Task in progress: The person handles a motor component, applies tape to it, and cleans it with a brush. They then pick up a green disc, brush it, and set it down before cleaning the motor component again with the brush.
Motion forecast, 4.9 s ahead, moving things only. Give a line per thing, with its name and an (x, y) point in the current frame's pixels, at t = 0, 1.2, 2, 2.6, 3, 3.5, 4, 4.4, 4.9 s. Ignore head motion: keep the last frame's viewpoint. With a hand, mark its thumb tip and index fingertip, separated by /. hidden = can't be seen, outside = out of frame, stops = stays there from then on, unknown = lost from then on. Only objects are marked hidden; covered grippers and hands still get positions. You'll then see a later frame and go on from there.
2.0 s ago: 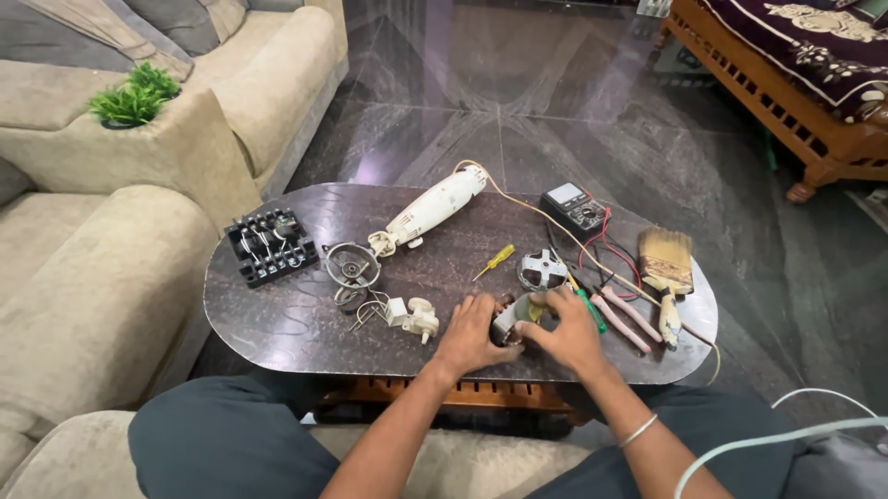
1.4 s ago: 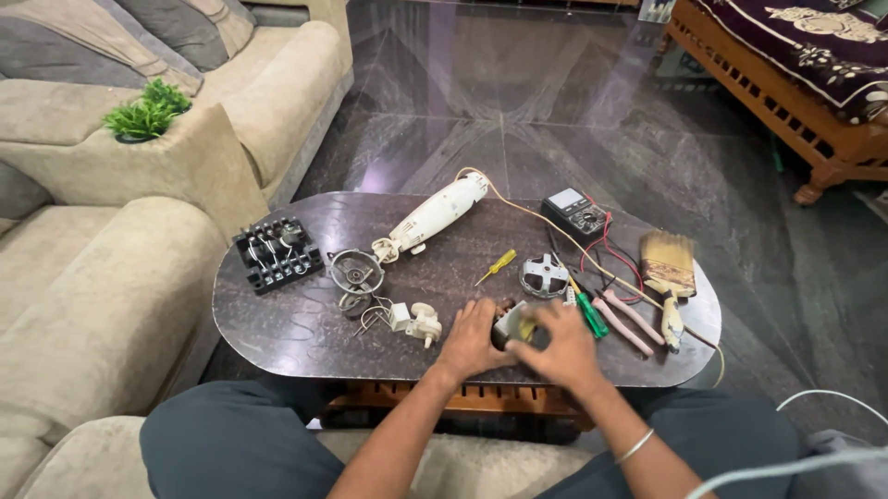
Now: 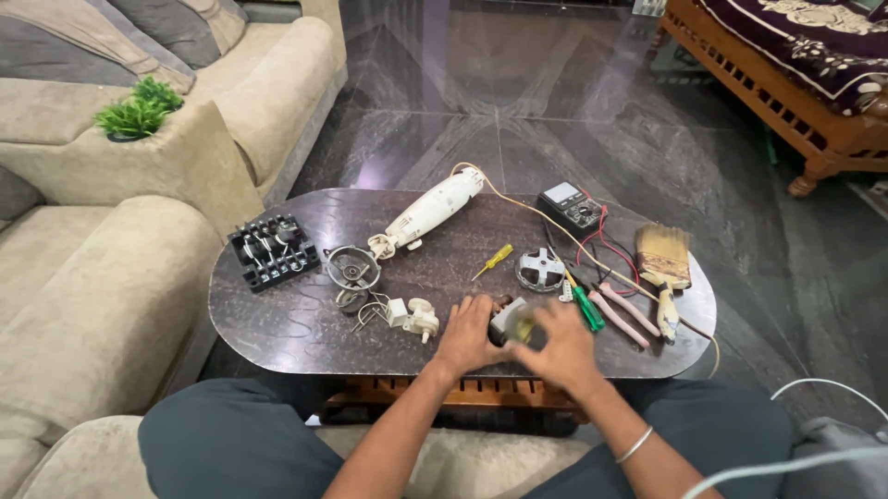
green abrasive disc with yellow label: (524, 330) (520, 329) (509, 336) (514, 327) (509, 336) (511, 339) (543, 319) (542, 321) (526, 338)
right hand: (508, 347)/(523, 312) (504, 347)/(519, 315) (493, 356)/(505, 322) (499, 345)/(512, 315) (494, 357)/(504, 320) (496, 363)/(506, 325) (523, 334)/(540, 308) (523, 338)/(541, 311) (510, 361)/(524, 324)

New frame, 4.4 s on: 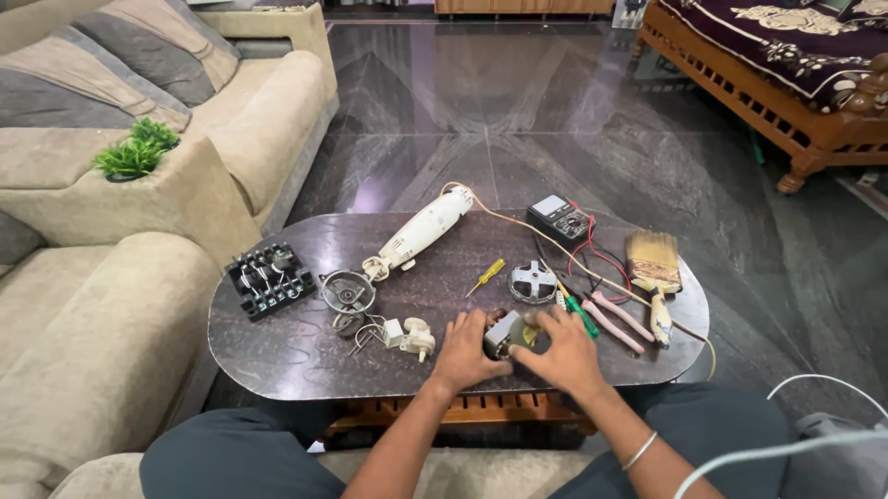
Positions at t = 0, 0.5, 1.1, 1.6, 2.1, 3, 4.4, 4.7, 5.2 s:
green abrasive disc with yellow label: (530, 334) (514, 352) (530, 337) (508, 359) (526, 337) (519, 346) (513, 345) (503, 356) (499, 359)
right hand: (511, 352)/(528, 324) (500, 376)/(512, 338) (511, 356)/(528, 325) (496, 384)/(508, 346) (510, 357)/(525, 326) (506, 370)/(512, 327) (499, 364)/(509, 329) (491, 377)/(499, 340) (488, 381)/(497, 348)

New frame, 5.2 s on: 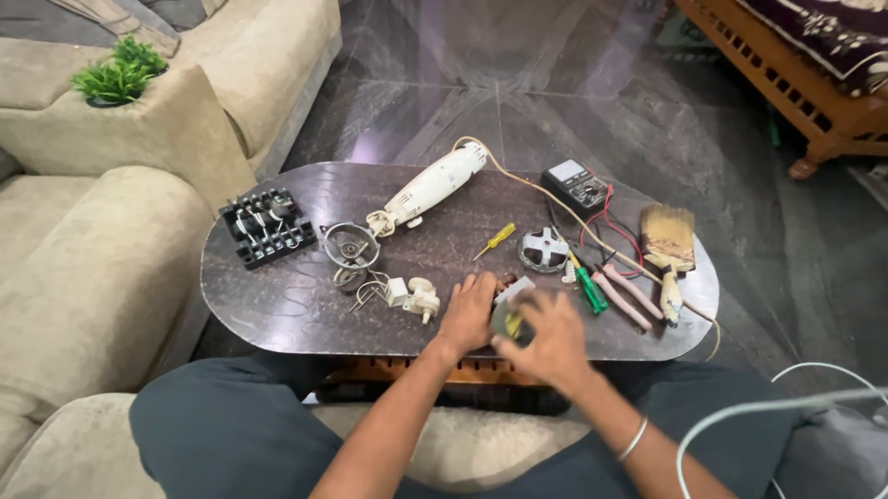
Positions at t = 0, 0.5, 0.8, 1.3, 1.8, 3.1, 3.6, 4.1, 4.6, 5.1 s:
green abrasive disc with yellow label: (513, 323) (525, 315) (526, 311) (536, 297) (539, 301) (534, 307) (533, 309) (519, 316) (518, 303) (502, 325)
right hand: (500, 343)/(512, 311) (508, 337)/(521, 299) (508, 335)/(521, 300) (517, 315)/(534, 280) (518, 317)/(536, 288) (517, 326)/(527, 290) (518, 331)/(529, 287) (507, 337)/(512, 300) (500, 322)/(509, 287) (490, 353)/(493, 308)

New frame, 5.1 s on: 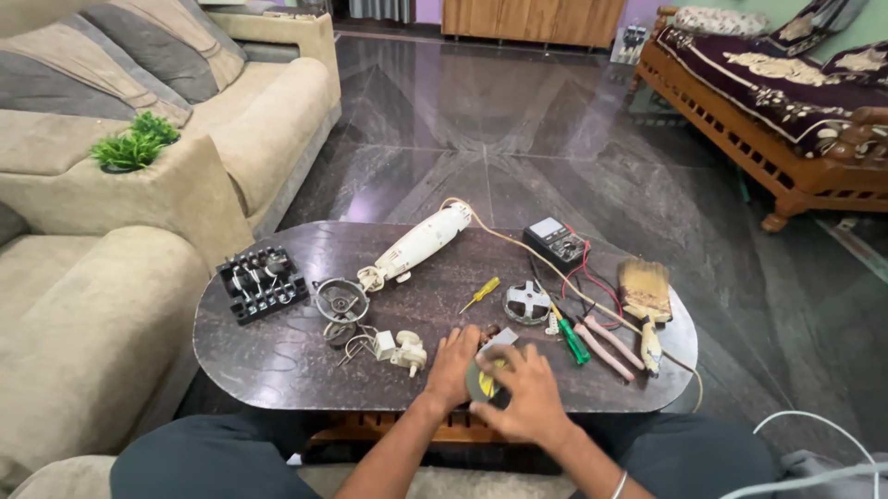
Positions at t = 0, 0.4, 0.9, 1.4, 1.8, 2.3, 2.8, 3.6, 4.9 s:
green abrasive disc with yellow label: (488, 381) (489, 381) (506, 359) (513, 352) (503, 365) (507, 363) (513, 358) (494, 372) (516, 353)
left hand: (493, 362)/(482, 340) (493, 369)/(482, 340) (497, 377)/(482, 345) (498, 383)/(481, 344) (498, 374)/(484, 342) (500, 378)/(483, 345) (499, 390)/(483, 348) (497, 370)/(482, 343) (501, 385)/(484, 341)
right hand: (478, 411)/(479, 364) (476, 411)/(480, 364) (488, 383)/(500, 344) (494, 373)/(507, 336) (486, 387)/(498, 347) (490, 383)/(499, 348) (495, 379)/(508, 339) (478, 396)/(487, 352) (498, 377)/(511, 336)

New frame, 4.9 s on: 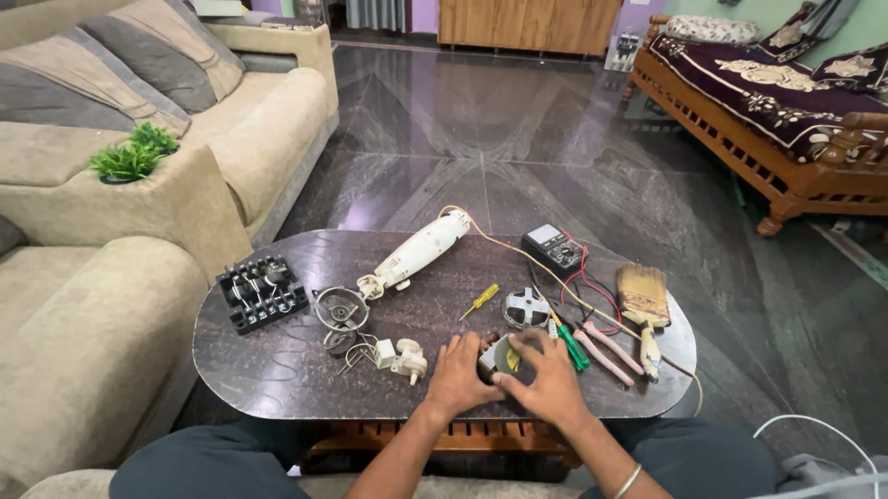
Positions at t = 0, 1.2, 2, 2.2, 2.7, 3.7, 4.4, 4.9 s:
green abrasive disc with yellow label: (515, 356) (495, 386) (515, 353) (495, 379) (518, 353) (517, 359) (517, 353) (499, 380)
right hand: (497, 380)/(510, 339) (485, 418)/(487, 369) (499, 376)/(512, 337) (484, 411)/(487, 365) (502, 376)/(514, 335) (501, 381)/(513, 342) (500, 376)/(514, 337) (487, 412)/(488, 363)

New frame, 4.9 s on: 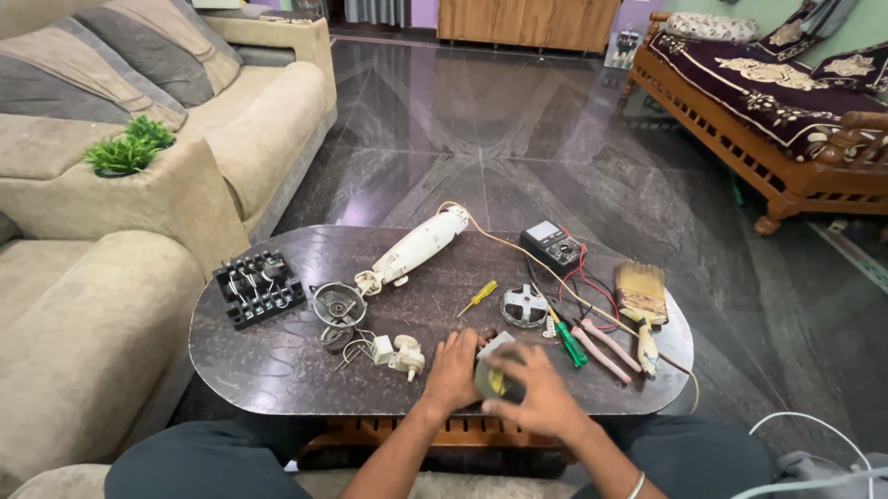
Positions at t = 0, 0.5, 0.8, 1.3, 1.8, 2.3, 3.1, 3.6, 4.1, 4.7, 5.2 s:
green abrasive disc with yellow label: (497, 378) (513, 360) (492, 385) (514, 358) (495, 379) (518, 354) (499, 374) (507, 361) (511, 353) (514, 348) (493, 374)
right hand: (485, 411)/(486, 361) (497, 384)/(509, 342) (483, 419)/(483, 371) (498, 381)/(510, 338) (485, 411)/(487, 362) (501, 379)/(514, 336) (487, 405)/(488, 361) (491, 385)/(501, 345) (492, 377)/(503, 335) (496, 369)/(508, 332) (482, 403)/(486, 361)

